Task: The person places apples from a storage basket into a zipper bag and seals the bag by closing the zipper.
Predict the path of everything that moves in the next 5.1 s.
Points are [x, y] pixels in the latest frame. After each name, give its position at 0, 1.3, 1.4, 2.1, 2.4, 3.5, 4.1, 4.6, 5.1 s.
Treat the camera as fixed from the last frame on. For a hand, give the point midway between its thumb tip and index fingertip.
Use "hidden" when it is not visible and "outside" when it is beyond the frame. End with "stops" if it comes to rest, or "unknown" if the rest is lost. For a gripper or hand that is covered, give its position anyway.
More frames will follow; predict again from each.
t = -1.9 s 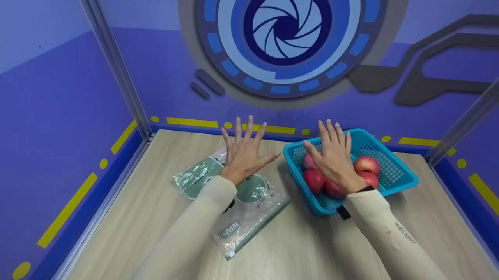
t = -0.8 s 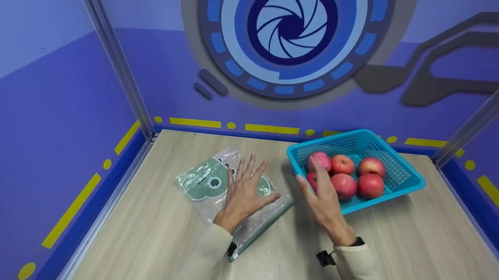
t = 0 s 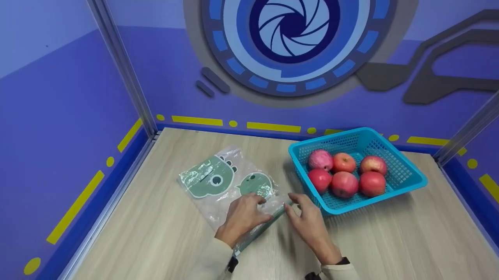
clear zipper bag with green cartoon print: [234, 196] [240, 196] [241, 196] [252, 186] [258, 180] [265, 174] [266, 169] [270, 171] [256, 177]
left hand: [271, 210] [271, 211] [273, 209] [259, 190] [251, 183] [253, 167] [250, 163] [254, 161] [258, 163]
right hand: [290, 202] [287, 210] [286, 209] [302, 197] [310, 194] [315, 176] [315, 171] [316, 170] [305, 173]

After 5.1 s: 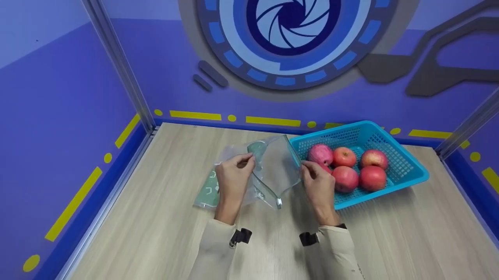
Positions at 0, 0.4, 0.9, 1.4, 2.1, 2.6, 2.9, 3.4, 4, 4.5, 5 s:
red apple: [345, 179] [345, 179] [345, 179] [345, 179] [343, 178] [343, 177] [343, 177] [346, 168] [339, 157] [314, 159] [294, 167]
right hand: [304, 168] [308, 167] [329, 167] [343, 173] [342, 176] [345, 176] [344, 175] [351, 168] [346, 158] [321, 160] [303, 168]

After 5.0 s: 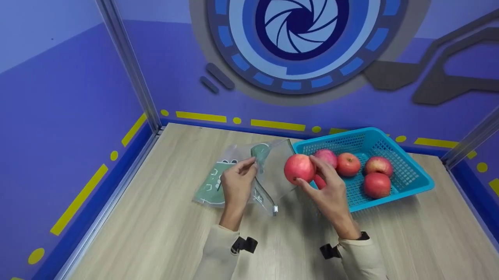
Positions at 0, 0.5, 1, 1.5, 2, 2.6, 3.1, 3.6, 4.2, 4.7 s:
red apple: [299, 170] [292, 173] [286, 177] [272, 190] [267, 189] [261, 189] stops
right hand: [307, 172] [296, 176] [289, 179] [286, 181] [300, 182] [317, 174] [326, 171] [326, 175] [326, 178] [327, 180]

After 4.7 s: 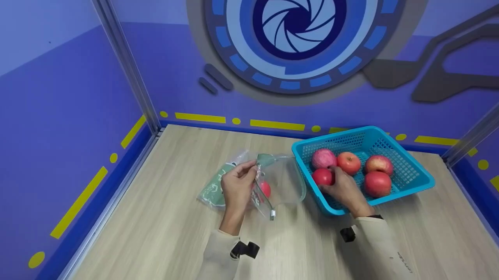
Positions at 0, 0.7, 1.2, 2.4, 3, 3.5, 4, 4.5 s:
deep red apple: [323, 178] [324, 178] [327, 174] [325, 164] [307, 179] [295, 186] [285, 189] [281, 194]
right hand: [327, 179] [328, 180] [331, 175] [332, 169] [313, 183] [299, 190] [296, 188] [305, 189]

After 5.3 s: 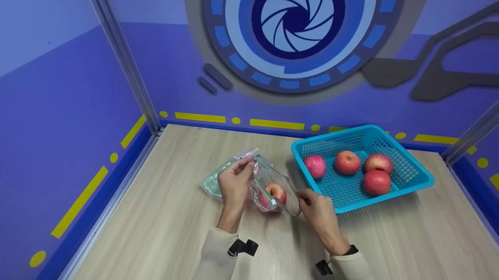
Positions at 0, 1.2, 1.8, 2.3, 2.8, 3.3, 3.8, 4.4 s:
clear zipper bag with green cartoon print: [256, 182] [268, 178] [271, 178] stops
red apple: [260, 200] [247, 195] [253, 195] [255, 195] stops
deep red apple: [274, 196] [268, 185] [264, 167] [267, 167] stops
left hand: [255, 164] [251, 161] [256, 162] [260, 163] [267, 165] stops
right hand: [301, 199] [310, 166] [315, 167] [317, 169] [323, 170] [337, 168] [361, 167] [376, 170]

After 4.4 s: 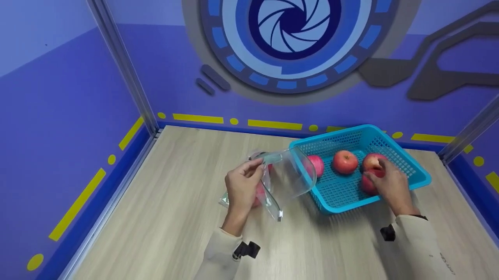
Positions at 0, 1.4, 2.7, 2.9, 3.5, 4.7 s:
red apple: [372, 183] [374, 180] [358, 166] [353, 164] [335, 157] [300, 175]
right hand: [374, 170] [372, 181] [362, 165] [357, 164] [339, 157] [304, 178]

